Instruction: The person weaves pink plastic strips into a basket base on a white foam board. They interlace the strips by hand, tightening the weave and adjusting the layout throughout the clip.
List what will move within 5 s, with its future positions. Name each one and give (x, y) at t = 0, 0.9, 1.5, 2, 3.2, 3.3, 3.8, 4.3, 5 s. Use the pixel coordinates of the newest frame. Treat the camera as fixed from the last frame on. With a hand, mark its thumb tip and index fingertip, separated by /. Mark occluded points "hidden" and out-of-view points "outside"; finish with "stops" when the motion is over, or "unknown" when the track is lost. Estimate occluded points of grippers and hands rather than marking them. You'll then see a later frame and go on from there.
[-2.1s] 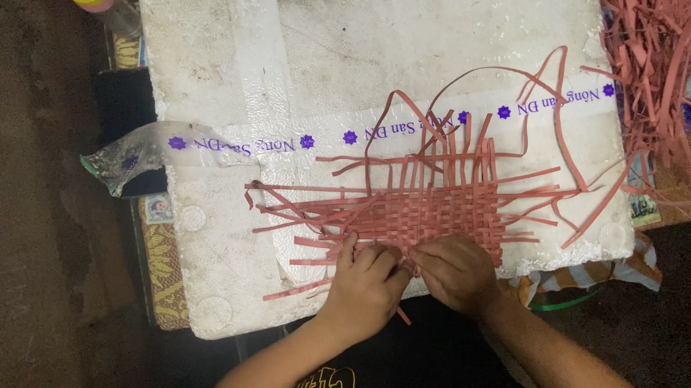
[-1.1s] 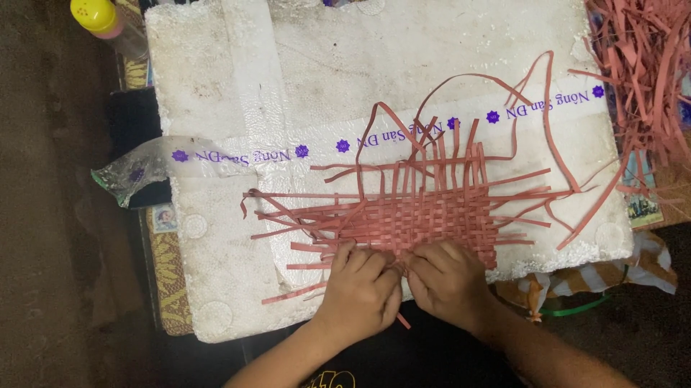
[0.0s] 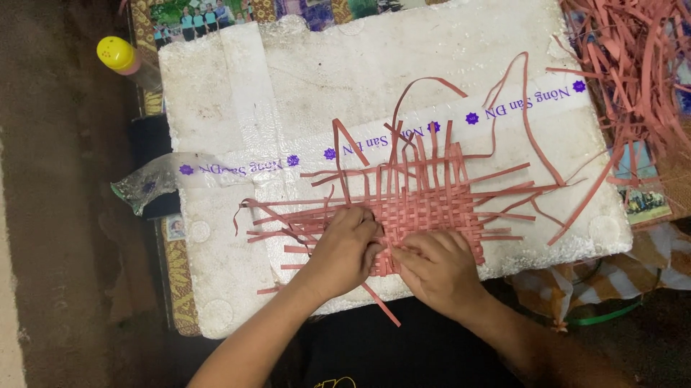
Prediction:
left hand: (381, 249)/(379, 240) (383, 251)/(378, 243) (384, 243)/(382, 239) (385, 243)/(383, 243) (385, 252)/(381, 253) (385, 251)/(382, 252) (386, 236)/(389, 229) (388, 218)/(390, 214) (398, 213)/(395, 221)
right hand: (402, 256)/(395, 255) (391, 255)/(399, 259) (395, 259)/(396, 262) (393, 255)/(401, 261) (396, 257)/(399, 259) (399, 257)/(396, 258) (403, 267)/(395, 262) stops

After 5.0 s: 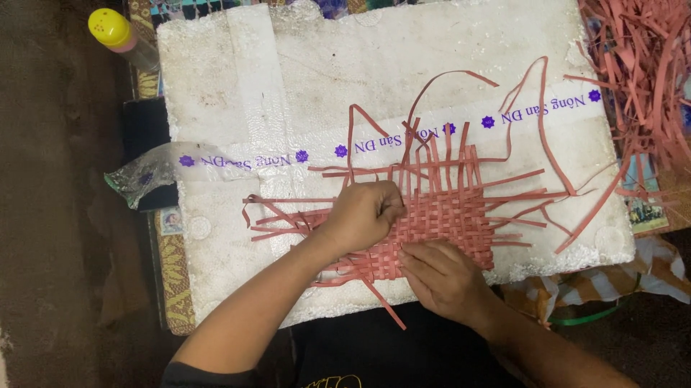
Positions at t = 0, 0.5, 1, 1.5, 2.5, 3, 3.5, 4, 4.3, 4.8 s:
left hand: (398, 209)/(395, 217) (407, 194)/(410, 197) (403, 189)/(408, 168) (395, 177)/(405, 171) (390, 248)/(388, 220) (390, 247)/(385, 223) (390, 250)/(385, 226) (391, 250)/(387, 224) (394, 247)/(389, 225) (403, 250)/(390, 229)
right hand: (401, 264)/(401, 259) (407, 264)/(404, 256) (405, 214)/(400, 207) (418, 221)/(403, 216) (419, 217)/(410, 218) (416, 214)/(409, 215) (403, 212)/(411, 227) (405, 219)/(398, 216) (406, 223)/(403, 217) (407, 228)/(403, 225)

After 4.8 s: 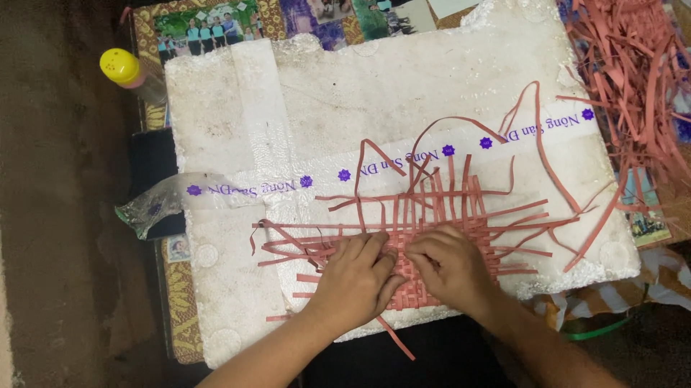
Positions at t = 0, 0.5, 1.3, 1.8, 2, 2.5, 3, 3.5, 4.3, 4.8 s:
woven pink strip basket base: (413, 264) (414, 262) (411, 262) (412, 259) (413, 259) (411, 255) (400, 246) (403, 250) (382, 272) (379, 263)
left hand: (405, 277)/(391, 255) (404, 279)/(391, 255) (407, 278)/(397, 256) (400, 278)/(400, 259) (402, 278)/(398, 260) (398, 275)/(400, 246) (436, 309)/(430, 284) (444, 308)/(445, 272) (364, 337)/(344, 326) (357, 321)/(338, 320)
right hand: (409, 254)/(404, 251) (406, 255)/(412, 250) (413, 227)/(414, 219) (401, 218)/(410, 224) (405, 216)/(410, 217) (471, 253)/(469, 251) (482, 276)/(489, 275) (448, 315)/(478, 257) (347, 273)/(337, 269) (352, 261)/(344, 260)

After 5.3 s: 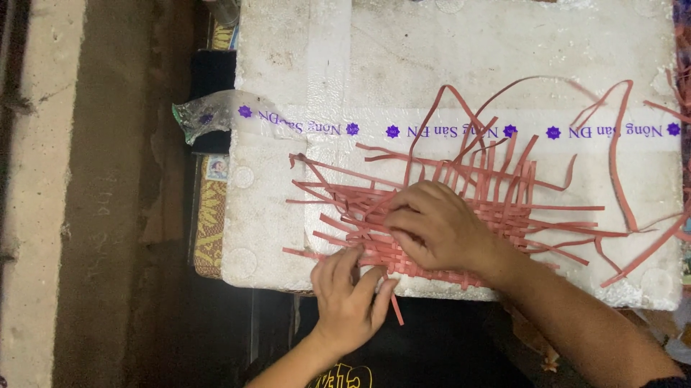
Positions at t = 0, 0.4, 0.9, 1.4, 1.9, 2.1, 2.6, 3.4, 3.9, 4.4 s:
woven pink strip basket base: (443, 232) (444, 228) (449, 228) (449, 245) (418, 244) (421, 244) (419, 247) (417, 251) (421, 248) (419, 244)
left hand: (395, 280)/(380, 272) (415, 291)/(392, 274) (409, 282)/(392, 268) (403, 277)/(386, 254) (417, 231)/(396, 214) (425, 231)/(406, 203) (413, 242)/(377, 194) (400, 250)/(368, 200) (409, 244)/(368, 194) (403, 241)/(371, 192)
right hand: (397, 227)/(388, 225) (406, 238)/(409, 241) (449, 195)/(468, 133) (513, 181)/(518, 181) (517, 263)/(521, 256) (555, 277)/(544, 269) (426, 210)/(421, 199) (404, 214)/(406, 202) (411, 207)/(408, 194) (405, 206)/(406, 196)

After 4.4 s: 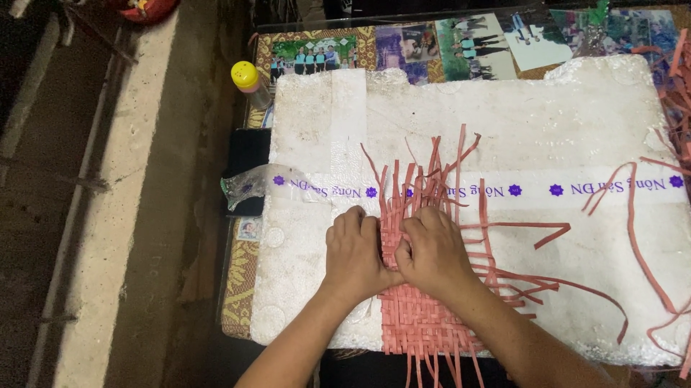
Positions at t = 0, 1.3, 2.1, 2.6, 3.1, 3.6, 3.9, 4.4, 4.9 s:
woven pink strip basket base: (420, 278) (426, 267) (425, 268) (425, 270) (428, 265) (422, 266) (422, 266) (426, 270) (434, 266)
left hand: (405, 275)/(375, 232) (416, 241)/(407, 224) (430, 255)/(410, 224) (427, 253)/(409, 228) (444, 252)/(423, 223) (451, 251)/(443, 218) (449, 248)/(456, 228) (468, 243)/(467, 221) (474, 228)/(472, 211)
right hand: (406, 244)/(406, 235) (422, 239)/(433, 219) (433, 237)/(434, 224) (431, 240)/(435, 226) (465, 233)/(465, 220) (463, 220)/(458, 219) (522, 281)/(520, 276) (492, 313)/(494, 291) (500, 307)/(494, 264)

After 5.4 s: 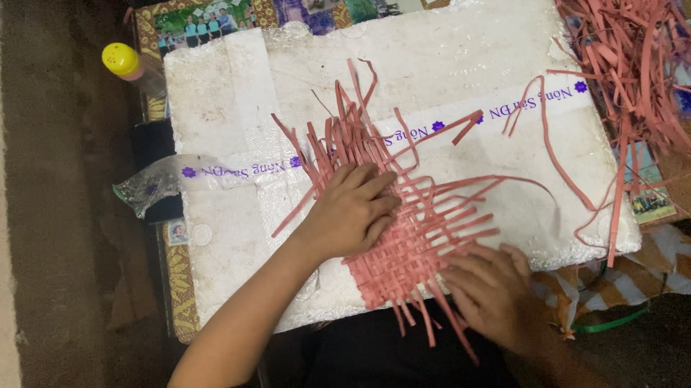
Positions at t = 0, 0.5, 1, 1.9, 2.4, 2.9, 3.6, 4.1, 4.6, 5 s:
woven pink strip basket base: (383, 228) (393, 217) (386, 229) (402, 225) (387, 226) (388, 220) (388, 221) (385, 218) (387, 217) (382, 213)
left hand: (394, 217)/(396, 204) (402, 180)/(402, 155) (391, 196)/(370, 165) (389, 271)/(380, 219) (401, 229)/(373, 189) (400, 204)/(373, 168) (400, 204)/(378, 173) (373, 170)/(359, 158) (357, 128)/(351, 158) (394, 195)/(392, 190)
right hand: (448, 282)/(442, 275) (467, 257)/(474, 228) (483, 270)/(475, 259) (493, 188)/(488, 183) (454, 174)/(440, 160) (403, 191)/(413, 163) (404, 191)/(419, 179) (402, 189)/(417, 172) (403, 189)/(417, 171) (404, 205)/(417, 168)

